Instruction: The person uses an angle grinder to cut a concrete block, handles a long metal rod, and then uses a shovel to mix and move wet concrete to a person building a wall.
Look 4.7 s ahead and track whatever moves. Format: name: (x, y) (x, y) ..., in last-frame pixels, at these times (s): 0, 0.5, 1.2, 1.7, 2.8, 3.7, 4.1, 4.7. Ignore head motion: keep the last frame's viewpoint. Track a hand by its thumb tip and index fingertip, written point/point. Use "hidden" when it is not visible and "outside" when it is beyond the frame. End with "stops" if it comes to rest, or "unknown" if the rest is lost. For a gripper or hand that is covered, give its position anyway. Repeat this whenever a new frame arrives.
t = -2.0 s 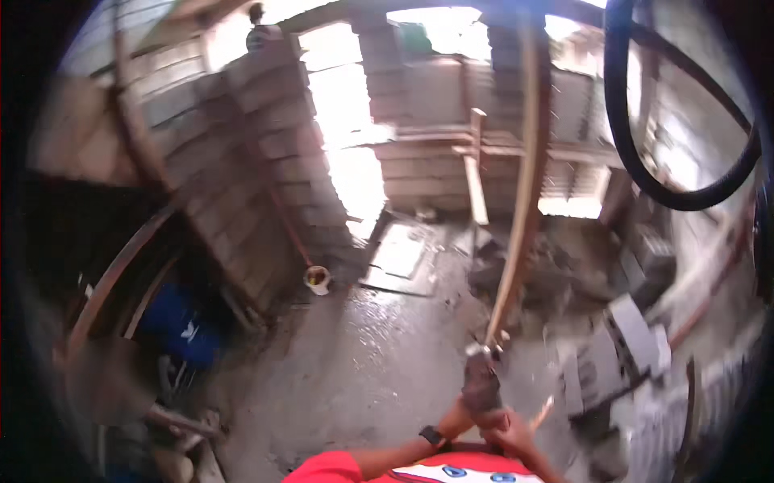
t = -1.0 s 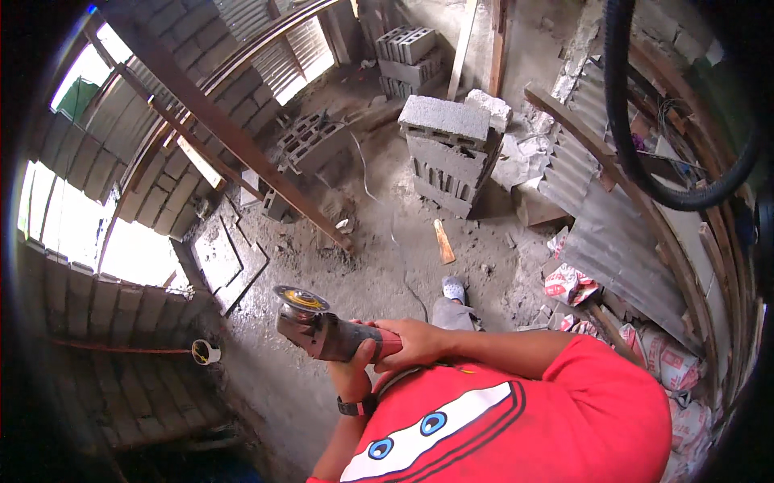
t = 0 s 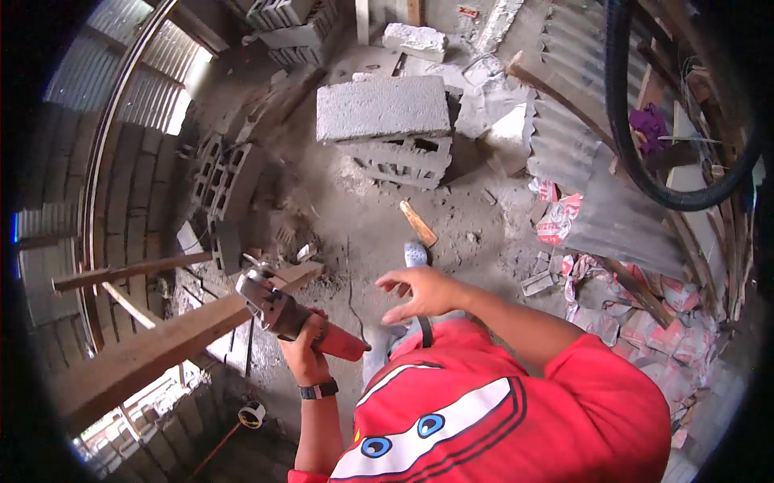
red and grey angle grinder: (296, 322) (260, 227) (229, 174) (230, 145) (256, 153) (305, 303) (322, 310) (330, 287)
grey concrete block: (382, 110) (382, 110) (384, 109) (386, 114) (398, 106) stops
left hand: (314, 322)/(304, 311) (271, 224)/(264, 215) (240, 170)/(235, 165) (240, 142)/(236, 140) (271, 148)/(265, 147) (310, 395)/(301, 388) outside (301, 287)/(325, 278)
right hand: (391, 324)/(383, 286) (356, 270)/(363, 243) (405, 126)/(395, 148) (416, 123)/(403, 146) (417, 127)/(426, 137) (335, 345)/(329, 318) (347, 357)/(339, 335) (339, 334)/(346, 322)

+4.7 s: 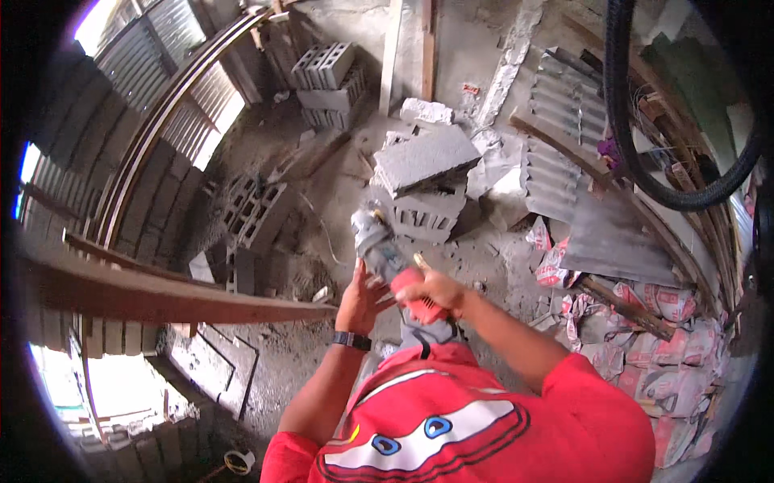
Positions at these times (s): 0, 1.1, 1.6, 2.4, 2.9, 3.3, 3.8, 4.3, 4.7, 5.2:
red and grey angle grinder: (391, 264) (395, 208) (396, 204) (381, 195) (370, 187) (365, 189) (338, 210) (317, 242) (307, 247) (309, 253)
left hand: (364, 265)/(378, 270) (374, 206)/(397, 213) (376, 202)/(403, 211) (365, 192)/(387, 193) (351, 187)/(376, 183) (345, 190)/(371, 186) (323, 214)/(345, 205) (305, 245)/(325, 235) (294, 249)/(316, 240) (293, 255)/(315, 243)
right hand: (401, 296)/(402, 295) (394, 225)/(394, 228) (392, 229)/(393, 228) (393, 217)/(391, 218) (387, 213)/(384, 213) (384, 215)/(379, 212) (361, 235)/(358, 235) (339, 267)/(337, 266) (327, 272)/(328, 270) (329, 279)/(329, 274)

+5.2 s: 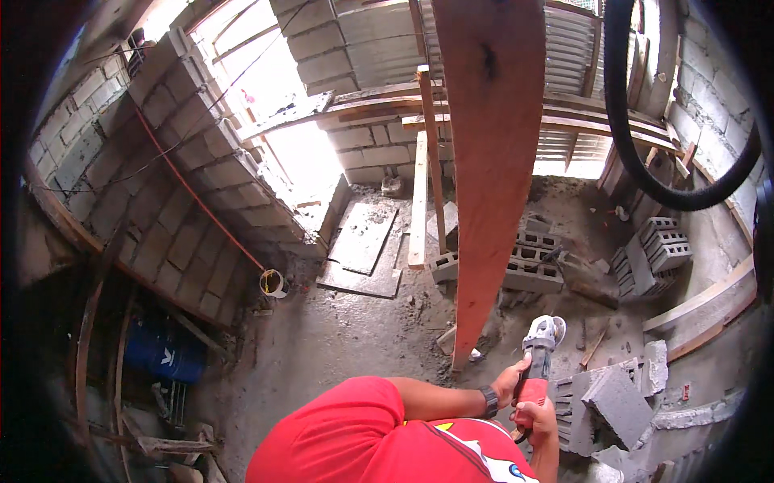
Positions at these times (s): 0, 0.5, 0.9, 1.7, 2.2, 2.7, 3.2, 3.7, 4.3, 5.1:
red and grey angle grinder: (537, 371) (533, 367) (526, 366) (518, 368) (520, 367) (516, 367) (516, 365) (521, 368) (534, 378) (576, 405)
left hand: (529, 353)/(543, 367) (523, 352)/(537, 365) (515, 351)/(530, 364) (507, 355)/(522, 367) (510, 351)/(525, 365) (506, 349)/(521, 361) (504, 347)/(520, 359) (508, 348)/(525, 363) (526, 357)/(541, 371) (574, 379)/(578, 401)
right hand: (522, 403)/(524, 397) (517, 401)/(519, 394) (511, 402)/(513, 395) (505, 401)/(508, 393) (510, 400)/(507, 395) (507, 400)/(508, 391) (507, 401)/(507, 389) (511, 403)/(509, 393) (513, 411)/(517, 401) (548, 435)/(554, 426)

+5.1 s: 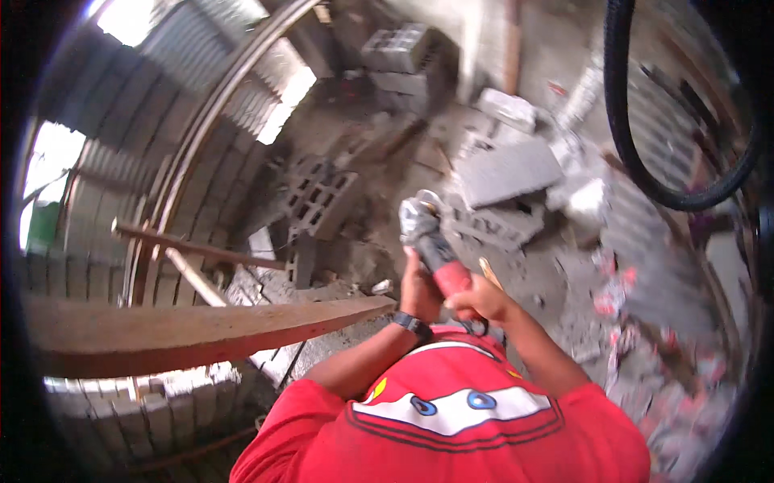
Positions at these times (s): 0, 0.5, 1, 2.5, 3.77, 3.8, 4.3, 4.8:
red and grey angle grinder: (439, 256) (448, 228) (424, 154) (332, 103) (347, 100) (349, 97) (384, 125) (463, 165)
left hand: (407, 247)/(443, 245) (417, 222)/(448, 218) (410, 164)/(420, 172) (177, 250)/(163, 265) (281, 116)/(288, 117) (287, 120)/(294, 122) (367, 130)/(384, 146) (444, 158)/(463, 176)
right hand: (449, 304)/(448, 289) (463, 272)/(457, 253) (431, 172)/(432, 175) (329, 104)/(334, 102) (351, 95)/(352, 102) (352, 99)/(353, 106) (372, 135)/(376, 142) (459, 177)/(453, 185)

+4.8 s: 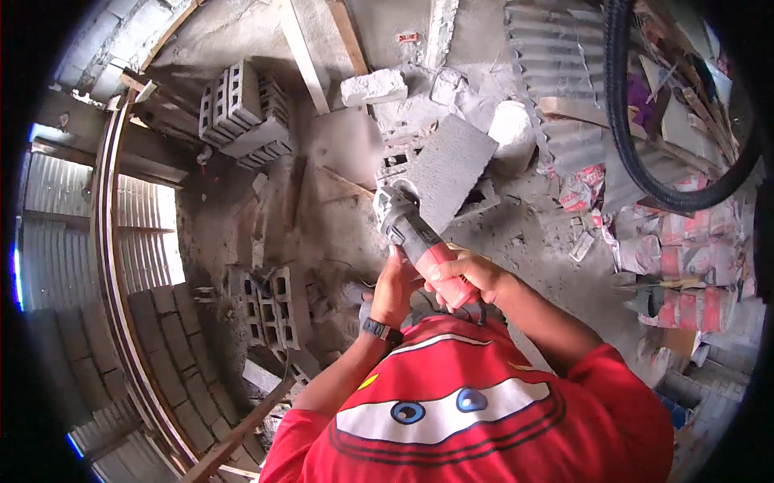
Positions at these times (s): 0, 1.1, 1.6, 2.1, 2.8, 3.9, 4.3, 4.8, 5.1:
red and grey angle grinder: (421, 243) (505, 234) (555, 249) (553, 258) (536, 263) (426, 259) (424, 256) (410, 226) (404, 223)
left hand: (394, 248)/(424, 247) (477, 225)/(505, 220) (531, 240)/(551, 236) (528, 252)/(552, 250) (512, 253)/(536, 249) (406, 249)/(406, 255) (407, 243)/(402, 248) (392, 213)/(388, 221) (387, 209)/(384, 215)
right hand: (437, 273)/(427, 273) (514, 268)/(511, 261) (567, 284)/(558, 278) (560, 295)/(555, 290) (549, 298)/(545, 293) (455, 288)/(454, 260) (448, 284)/(452, 256) (426, 256)/(435, 248) (422, 250)/(431, 244)

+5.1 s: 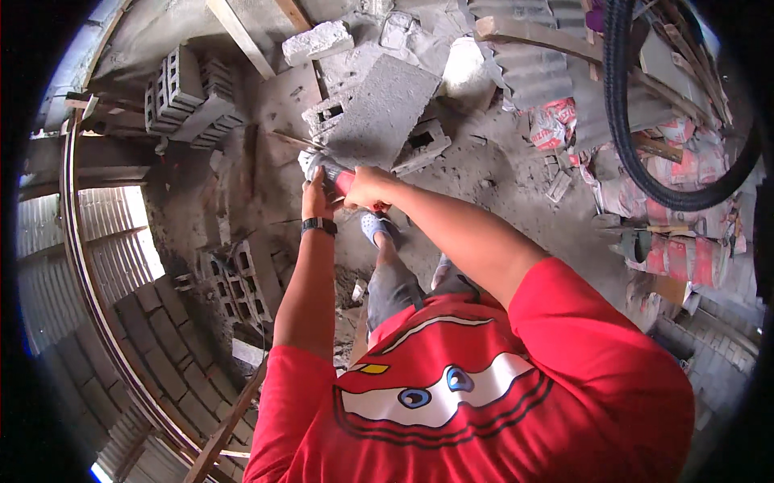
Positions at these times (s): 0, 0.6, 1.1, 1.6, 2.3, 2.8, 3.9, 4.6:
red and grey angle grinder: (337, 178) (339, 173) (341, 174) (343, 171) (350, 171) (357, 176) (367, 177) (373, 181)
left hand: (319, 165)/(322, 172) (322, 160)/(325, 170) (325, 163)/(327, 171) (327, 162)/(327, 172) (335, 163)/(332, 173) (339, 166)/(344, 174) (350, 168)/(350, 177) (357, 170)/(356, 179)
right hand: (354, 205)/(366, 198) (354, 201)/(363, 189) (359, 200)/(370, 193) (361, 199)/(370, 187) (370, 200)/(376, 186) (379, 205)/(388, 199) (393, 204)/(399, 196) (404, 209)/(404, 196)

